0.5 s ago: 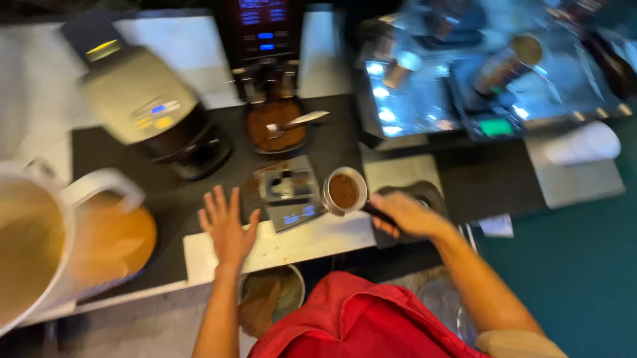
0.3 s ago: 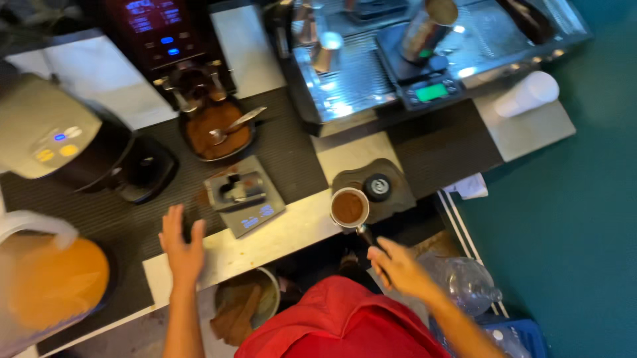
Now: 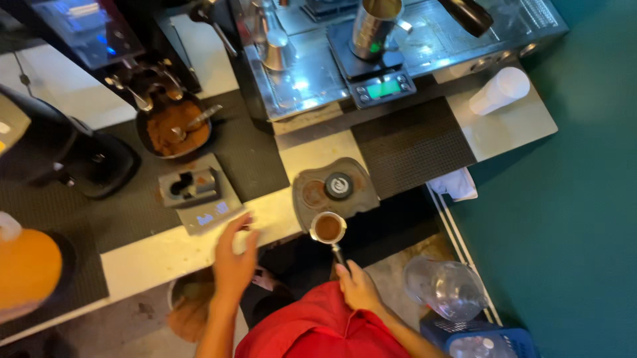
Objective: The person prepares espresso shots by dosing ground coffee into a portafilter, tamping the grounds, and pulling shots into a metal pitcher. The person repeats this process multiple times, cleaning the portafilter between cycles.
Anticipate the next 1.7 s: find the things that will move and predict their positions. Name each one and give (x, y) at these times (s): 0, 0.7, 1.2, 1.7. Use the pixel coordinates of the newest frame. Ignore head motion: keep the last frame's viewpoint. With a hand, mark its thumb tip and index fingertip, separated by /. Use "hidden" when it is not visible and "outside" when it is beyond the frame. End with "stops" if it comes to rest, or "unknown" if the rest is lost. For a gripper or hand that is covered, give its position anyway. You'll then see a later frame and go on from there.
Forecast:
round black coffee tamper: (338, 185) (338, 185) (341, 181) (324, 224)
metal dosing ring: (327, 227) (324, 215) (309, 184) (309, 184)
left hand: (254, 233)/(249, 216) (335, 231)/(320, 188) (341, 200)/(342, 169) (326, 244)/(327, 210)
right hand: (340, 265)/(344, 282) (340, 259)/(343, 276) (341, 256)/(348, 275) (343, 256)/(355, 274)

